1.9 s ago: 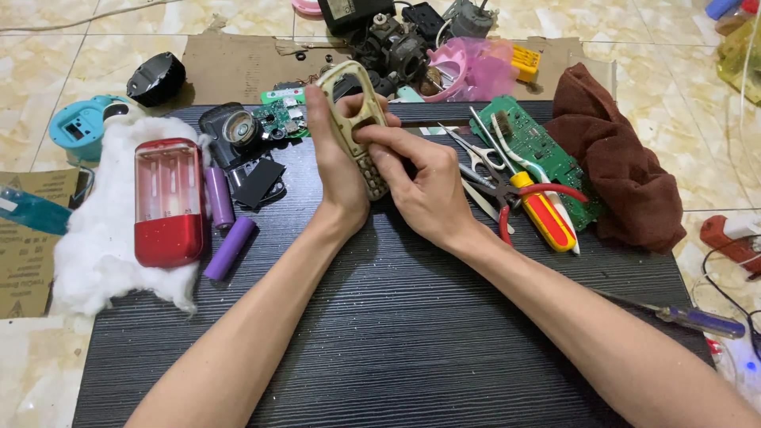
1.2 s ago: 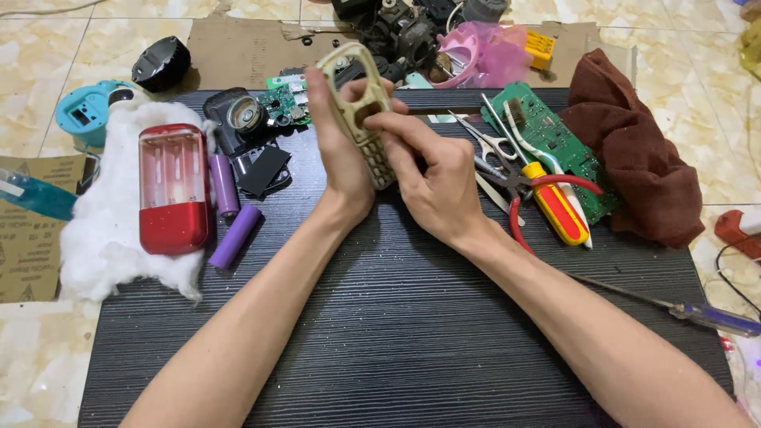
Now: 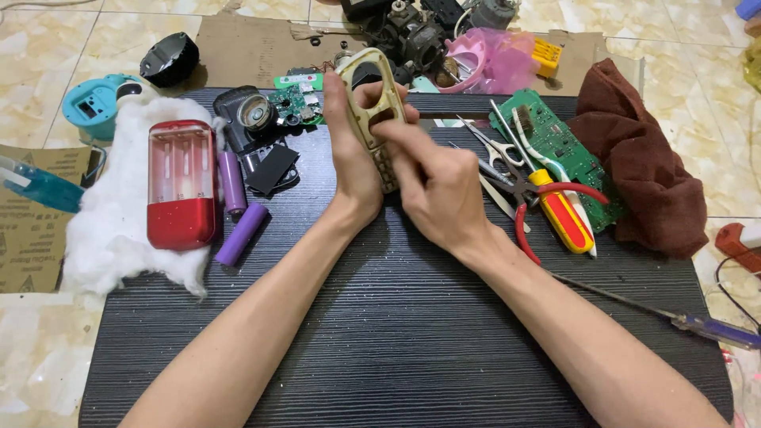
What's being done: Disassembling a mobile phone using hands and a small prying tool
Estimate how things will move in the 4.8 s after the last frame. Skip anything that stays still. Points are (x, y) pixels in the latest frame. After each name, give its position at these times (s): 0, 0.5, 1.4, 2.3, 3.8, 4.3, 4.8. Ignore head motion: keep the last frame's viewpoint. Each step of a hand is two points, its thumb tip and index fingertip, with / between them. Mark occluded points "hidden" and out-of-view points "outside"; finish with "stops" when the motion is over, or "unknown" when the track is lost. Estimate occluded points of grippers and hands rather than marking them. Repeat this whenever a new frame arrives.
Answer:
beige phone front housing with keypad: (377, 121) (378, 127) (392, 139) (388, 143) (383, 139) (383, 143) (387, 144)
left hand: (327, 83)/(401, 97) (324, 83)/(400, 99) (384, 75)/(434, 78) (398, 79)/(438, 91) (388, 74)/(433, 88) (393, 78)/(437, 93) (397, 78)/(441, 93)
right hand: (396, 142)/(379, 125) (397, 141)/(382, 126) (422, 123)/(414, 110) (416, 130)/(408, 125) (436, 126)/(423, 115) (410, 134)/(399, 116) (411, 134)/(402, 113)

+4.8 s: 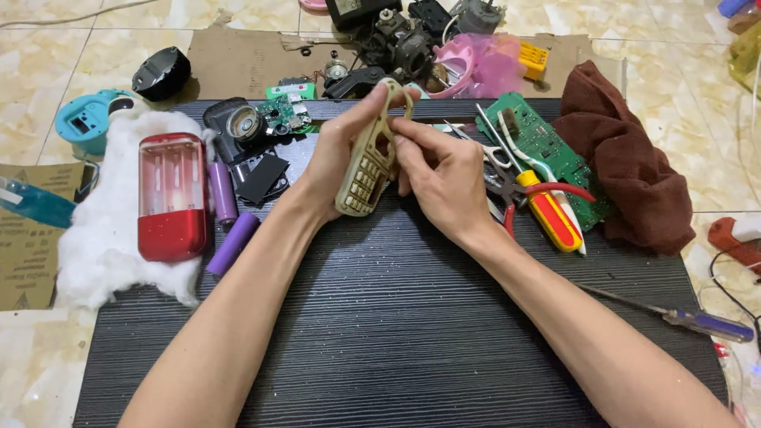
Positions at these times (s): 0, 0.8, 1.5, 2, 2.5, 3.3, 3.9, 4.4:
beige phone front housing with keypad: (373, 150) (372, 149) (374, 151) (376, 150) (367, 149) (351, 152) (347, 152) (355, 147)
left hand: (380, 86)/(425, 99) (378, 85)/(421, 100) (384, 88)/(429, 103) (380, 88)/(423, 100) (364, 83)/(415, 102) (384, 102)/(415, 127) (378, 97)/(409, 126) (361, 90)/(410, 98)
right hand: (397, 139)/(387, 119) (401, 139)/(389, 122) (401, 139)/(389, 123) (401, 139)/(389, 121) (428, 128)/(411, 115) (413, 151)/(395, 133) (410, 149)/(392, 131) (416, 136)/(404, 119)

